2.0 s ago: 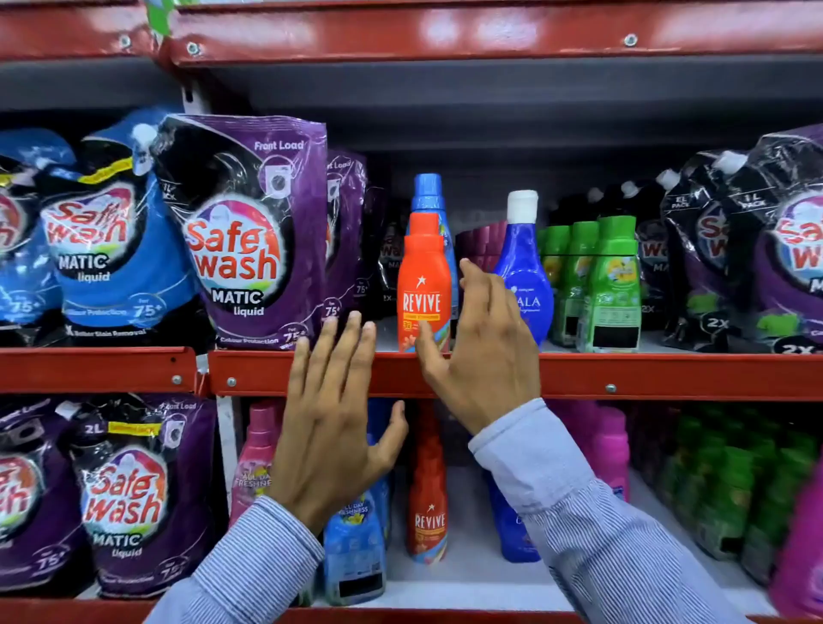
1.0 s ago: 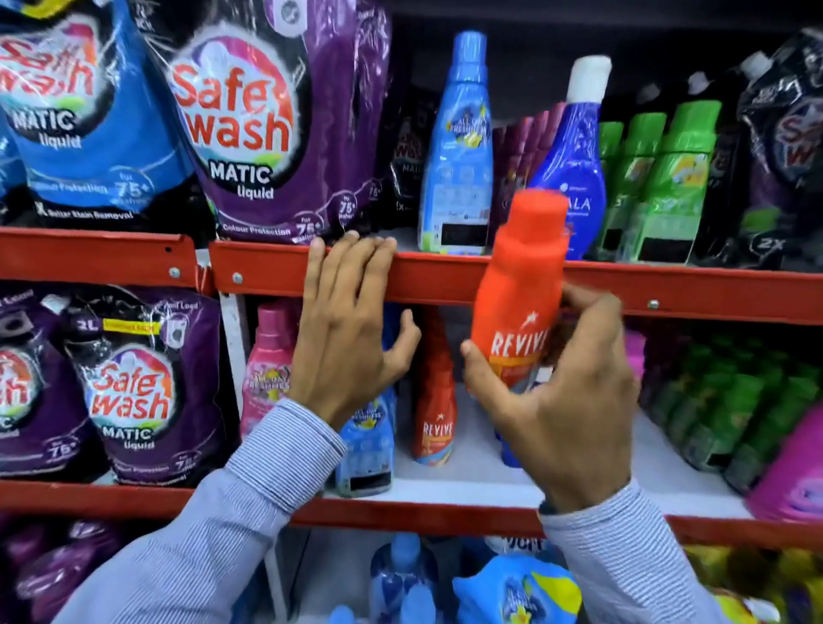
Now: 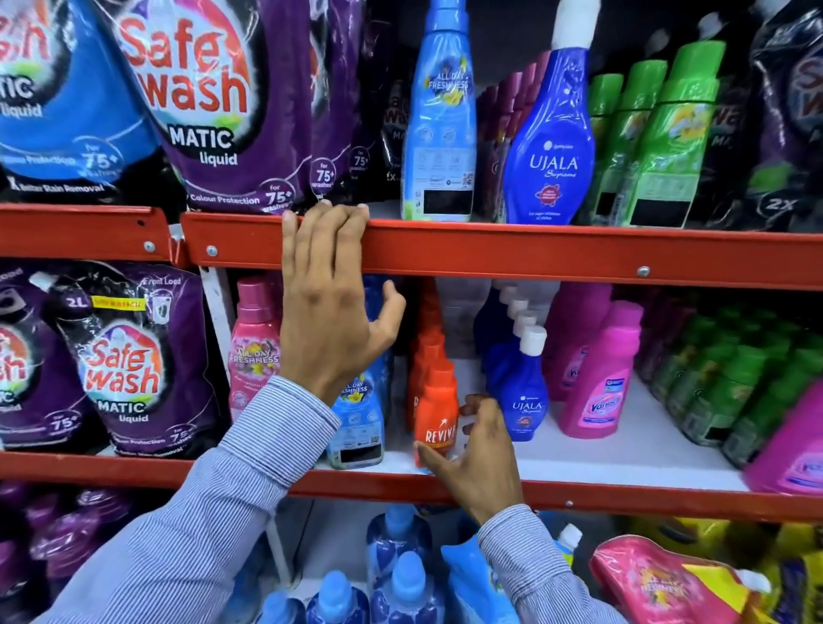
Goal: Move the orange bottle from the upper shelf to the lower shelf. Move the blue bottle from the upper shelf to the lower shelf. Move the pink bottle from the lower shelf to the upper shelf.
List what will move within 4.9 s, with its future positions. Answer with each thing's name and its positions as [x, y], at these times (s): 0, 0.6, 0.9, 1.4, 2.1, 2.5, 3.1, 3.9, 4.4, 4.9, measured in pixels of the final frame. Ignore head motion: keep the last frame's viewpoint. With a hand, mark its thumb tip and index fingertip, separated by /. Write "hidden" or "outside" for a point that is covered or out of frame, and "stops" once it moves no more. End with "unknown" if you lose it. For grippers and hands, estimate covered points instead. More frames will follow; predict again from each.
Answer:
dark blue Ujala bottle with white cap: [553, 139] [553, 139] [551, 130] [630, 67] [578, 384] [541, 414] stops
pink Vanish bottle: [795, 444] [795, 444] [795, 444] [795, 444] [795, 444] [795, 444] [795, 444] [815, 420] [797, 407] [628, 394]
left hand: [383, 278]/[353, 212] [491, 282]/[467, 202] [493, 275]/[471, 217] [494, 274]/[474, 218] [494, 268]/[469, 221] [493, 268]/[468, 219] [539, 350]/[516, 281] [625, 553]/[600, 486] [593, 552]/[570, 488] [581, 546]/[566, 490]
right hand: [416, 447]/[465, 402] [559, 197]/[616, 168] [500, 176]/[600, 135] [566, 118]/[677, 71] [545, 421]/[603, 382] [511, 448]/[562, 412] [555, 456]/[599, 422] [772, 460]/outside [751, 450]/outside [608, 443]/[653, 415]

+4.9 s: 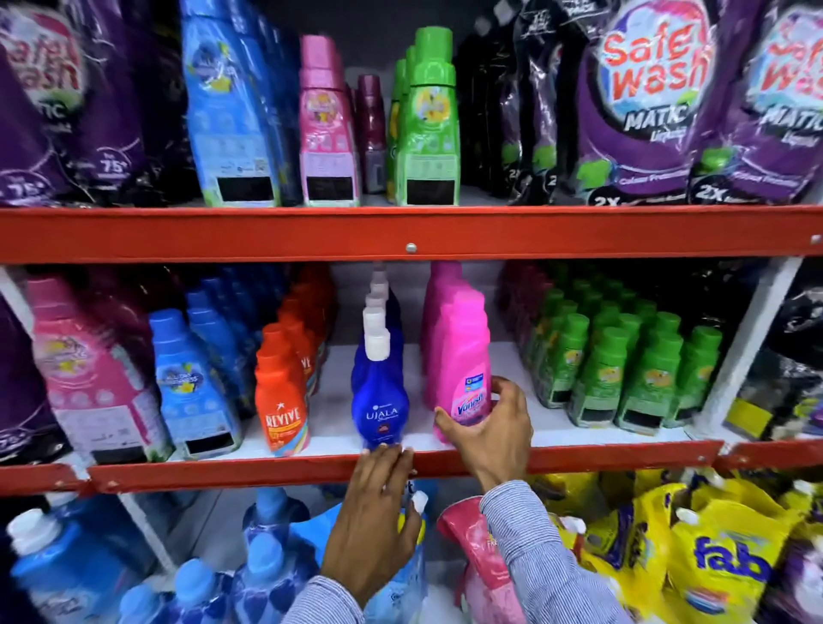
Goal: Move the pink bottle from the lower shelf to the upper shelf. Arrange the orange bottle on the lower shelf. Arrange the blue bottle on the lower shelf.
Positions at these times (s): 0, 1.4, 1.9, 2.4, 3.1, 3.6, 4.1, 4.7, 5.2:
left hand: [411, 510]/[408, 459] [259, 460]/[251, 417] [261, 464]/[253, 411] [260, 463]/[247, 411] [317, 456]/[316, 410] [360, 443]/[356, 406] [362, 430]/[349, 399] [357, 426]/[349, 399] [366, 433]/[356, 402]
right hand: [439, 412]/[486, 383] [304, 433]/[316, 400] [305, 439]/[296, 407] [302, 439]/[285, 404] [393, 436]/[395, 412] [407, 439]/[410, 398] [400, 427]/[404, 398] [396, 427]/[405, 399] [441, 435]/[430, 417]

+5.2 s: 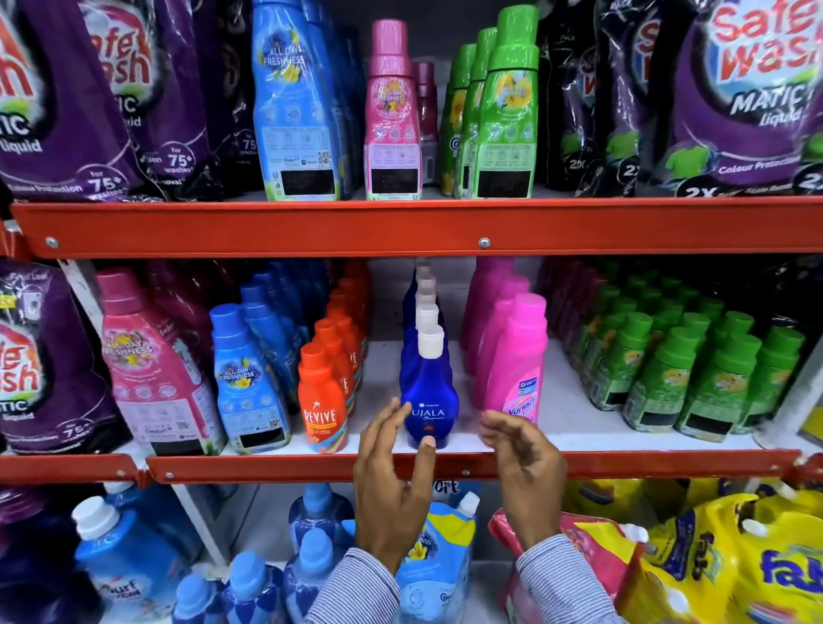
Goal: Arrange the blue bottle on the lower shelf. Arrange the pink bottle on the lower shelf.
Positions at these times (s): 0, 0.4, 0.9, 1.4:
left hand: [427, 434]/[413, 401] [517, 444]/[488, 399] [539, 438]/[497, 392] [524, 436]/[485, 387]
right hand: [498, 437]/[487, 417] [550, 416]/[551, 387] [555, 425]/[536, 391] [553, 430]/[532, 396]

